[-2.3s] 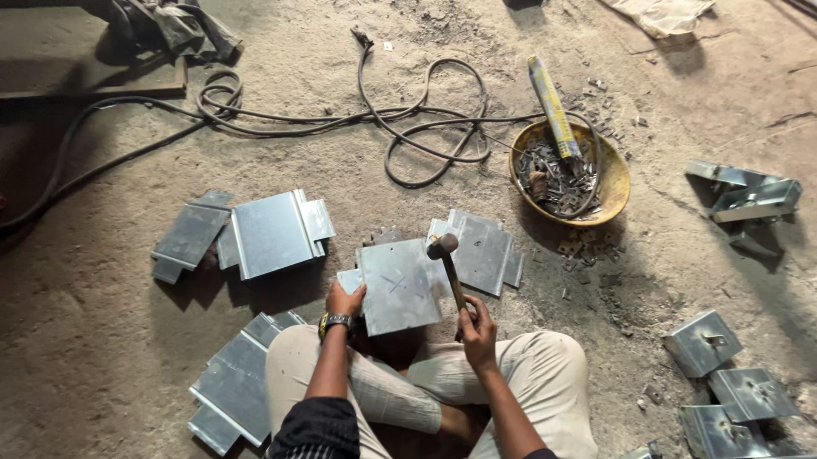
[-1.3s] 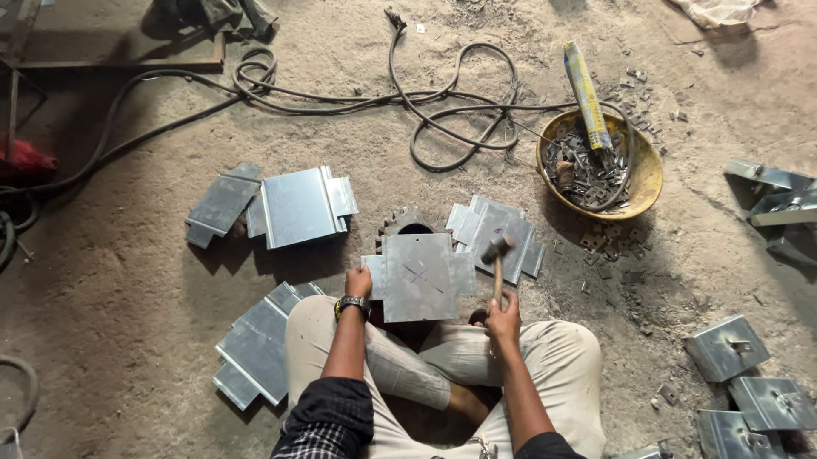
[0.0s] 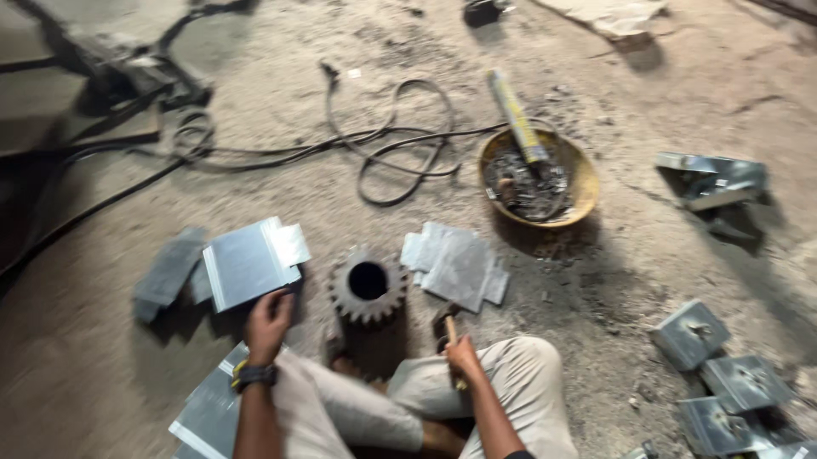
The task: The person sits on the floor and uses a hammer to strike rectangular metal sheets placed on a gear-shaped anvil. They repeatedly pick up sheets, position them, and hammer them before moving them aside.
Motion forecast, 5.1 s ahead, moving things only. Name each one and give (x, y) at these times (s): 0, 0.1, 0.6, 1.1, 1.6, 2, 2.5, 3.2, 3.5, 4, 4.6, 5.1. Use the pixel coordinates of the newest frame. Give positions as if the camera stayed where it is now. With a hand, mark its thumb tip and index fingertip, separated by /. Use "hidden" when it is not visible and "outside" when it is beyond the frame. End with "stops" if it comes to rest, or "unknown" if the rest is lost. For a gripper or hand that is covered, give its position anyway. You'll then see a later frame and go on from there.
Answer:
hammer with wooden handle: (451, 331) (455, 335) (454, 315) (448, 310) (459, 328) (449, 333) (446, 332) (443, 290) (474, 276) (408, 269) (454, 251) (550, 248)
tabbed metal sheet with black handwriting: (214, 408) (214, 408) (236, 399) (229, 382) (212, 297) (387, 282) (384, 299) (367, 304) (374, 310) stops
left hand: (288, 302)/(285, 295) (206, 355)/(193, 357) (205, 436)/outside (193, 411)/(199, 433) (161, 342)/(151, 344) (351, 322)/(354, 313) (324, 318)/(313, 319) (337, 311)/(305, 313) (343, 316)/(311, 315) (343, 316)/(314, 318) stops
right hand: (442, 340)/(452, 339) (443, 341)/(449, 348) (444, 320)/(450, 332) (438, 315)/(447, 326) (444, 336)/(450, 347) (433, 342)/(446, 347) (436, 347)/(434, 352) (440, 335)/(446, 322) (441, 336)/(461, 310) (416, 301)/(411, 314) (422, 285)/(421, 285) (472, 290)/(462, 283)

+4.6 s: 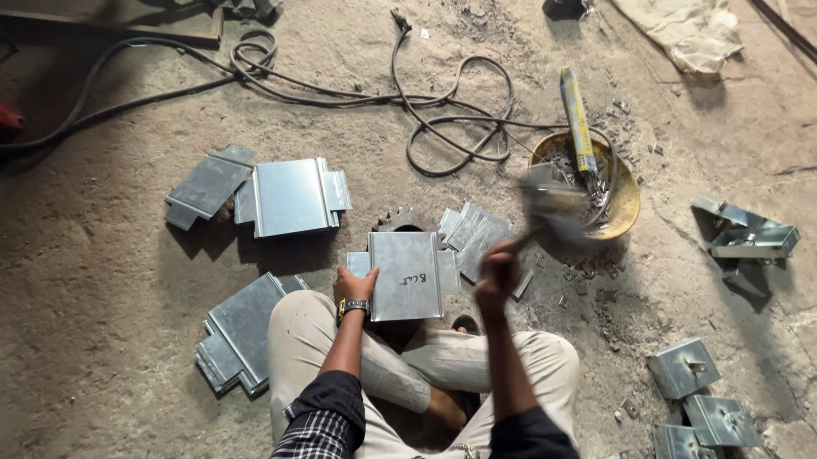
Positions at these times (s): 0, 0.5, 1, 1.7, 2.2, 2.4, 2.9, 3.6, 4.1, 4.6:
hammer with wooden handle: (534, 232) (656, 246) (507, 227) (528, 223) (454, 259) (538, 224) (463, 255) (461, 251) (531, 266) (623, 272)
right hand: (495, 257)/(490, 257) (565, 269)/(547, 262) (490, 272)/(481, 283) (508, 275)/(496, 285) (459, 284)/(453, 297) (513, 276)/(505, 278) (462, 288)/(454, 299) (464, 288)/(454, 302) (490, 277)/(491, 272) (548, 290)/(531, 287)

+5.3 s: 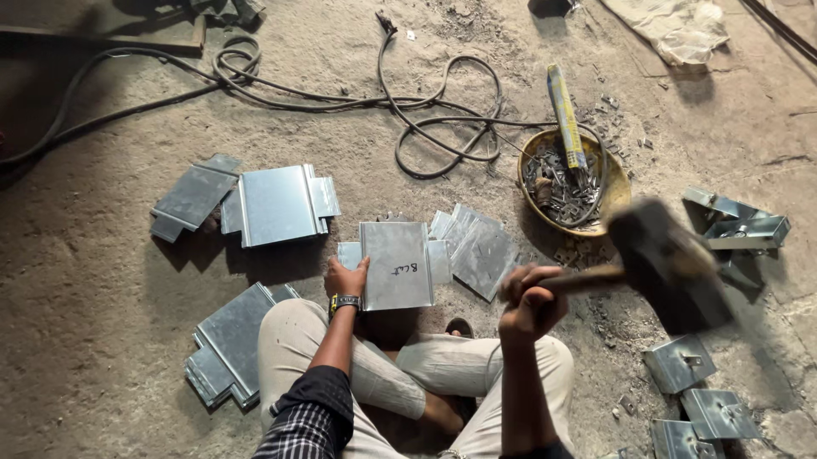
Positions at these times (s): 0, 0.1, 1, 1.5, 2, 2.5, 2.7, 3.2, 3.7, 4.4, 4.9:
hammer with wooden handle: (619, 274) (613, 296) (447, 253) (555, 277) (612, 254) (476, 245) (627, 263) (457, 251) (450, 258) (451, 263) (597, 294)
left hand: (368, 259)/(338, 261) (368, 258)/(337, 260) (369, 255)/(340, 259) (369, 257)/(340, 261) (367, 255)/(337, 261) (366, 252)/(336, 257) (366, 253)/(335, 257) (364, 248)/(336, 254) (365, 246)/(336, 252) stops
right hand: (539, 296)/(525, 287) (526, 296)/(513, 284) (451, 294)/(442, 306) (500, 289)/(494, 288) (532, 296)/(518, 286) (471, 292)/(460, 306) (542, 287)/(527, 284) (459, 295)/(448, 309) (453, 290)/(453, 283) (454, 299)/(445, 301) (519, 308)/(511, 299)

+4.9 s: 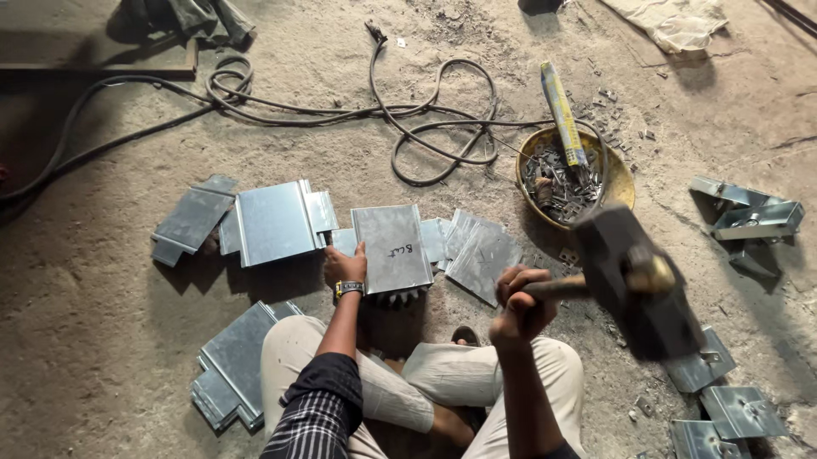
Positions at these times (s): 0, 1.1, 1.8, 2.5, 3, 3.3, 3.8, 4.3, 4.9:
hammer with wooden handle: (597, 284) (460, 248) (464, 235) (486, 237) (446, 261) (541, 244) (465, 240) (446, 263) (524, 281)
tabbed metal sheet with black handwriting: (392, 249) (389, 237) (387, 232) stops
left hand: (363, 242)/(335, 248) (359, 232)/(331, 239) (358, 226)/(331, 236) stops
right hand: (518, 303)/(511, 293) (460, 295)/(452, 310) (458, 288)/(450, 300) (474, 291)/(476, 299) (455, 298)/(453, 316) (516, 299)/(505, 304) (466, 295)/(460, 307) (448, 301)/(452, 313) (487, 311)/(479, 309)

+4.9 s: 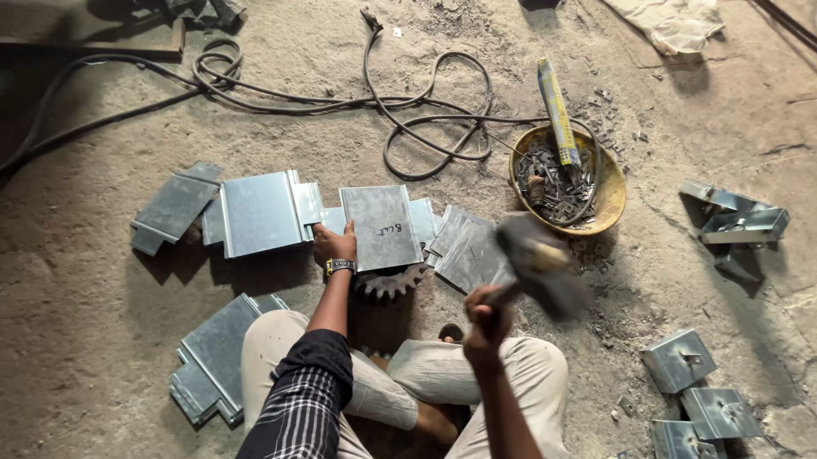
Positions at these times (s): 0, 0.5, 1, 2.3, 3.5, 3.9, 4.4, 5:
hammer with wooden handle: (520, 283) (539, 252) (461, 253) (471, 275) (452, 256) (442, 260) (445, 258) (450, 258)
right hand: (483, 312)/(474, 310) (497, 304)/(492, 308) (469, 308)/(459, 324) (461, 314)/(457, 319) (454, 304)/(446, 315) (451, 308)/(447, 311) (449, 304)/(441, 317) (453, 305)/(445, 311)

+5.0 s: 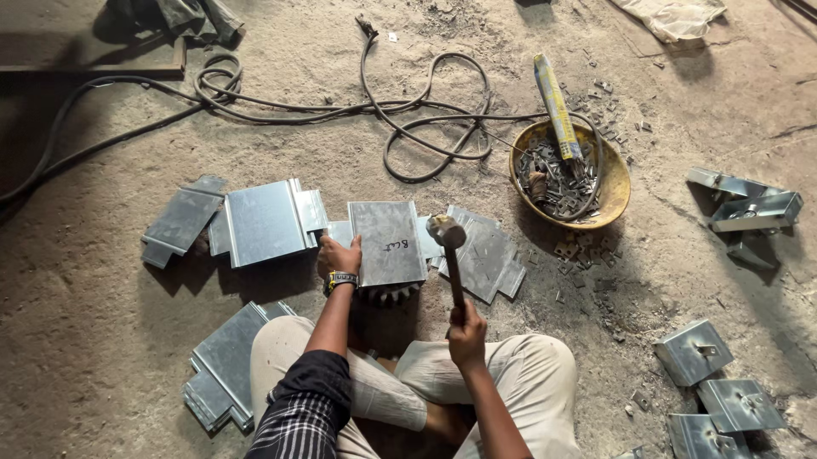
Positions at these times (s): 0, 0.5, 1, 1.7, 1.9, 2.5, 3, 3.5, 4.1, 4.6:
hammer with wooden handle: (452, 259) (436, 268) (437, 273) (477, 255) (465, 259) (436, 268) (447, 261) stops
tabbed metal sheet with black handwriting: (387, 244) (385, 239) (385, 243) (392, 258) (390, 255) (389, 264) (395, 281) (395, 281) (393, 282) (396, 288)
left hand: (360, 238)/(330, 244) (359, 236)/(331, 243) (359, 236)/(330, 243) (363, 258)/(328, 256) (363, 254)/(327, 250) (363, 260)/(331, 256) (365, 273)/(330, 269) (364, 275)/(331, 271) (363, 278)/(331, 273) (365, 284)/(329, 274)
right hand: (455, 306)/(448, 311) (451, 313)/(451, 327) (453, 315)/(448, 325) (474, 309)/(467, 317) (463, 304)/(457, 314) (449, 314)/(447, 324) (453, 305)/(447, 312) (452, 306)/(449, 319) (449, 315)/(448, 318) (449, 311)/(447, 312)

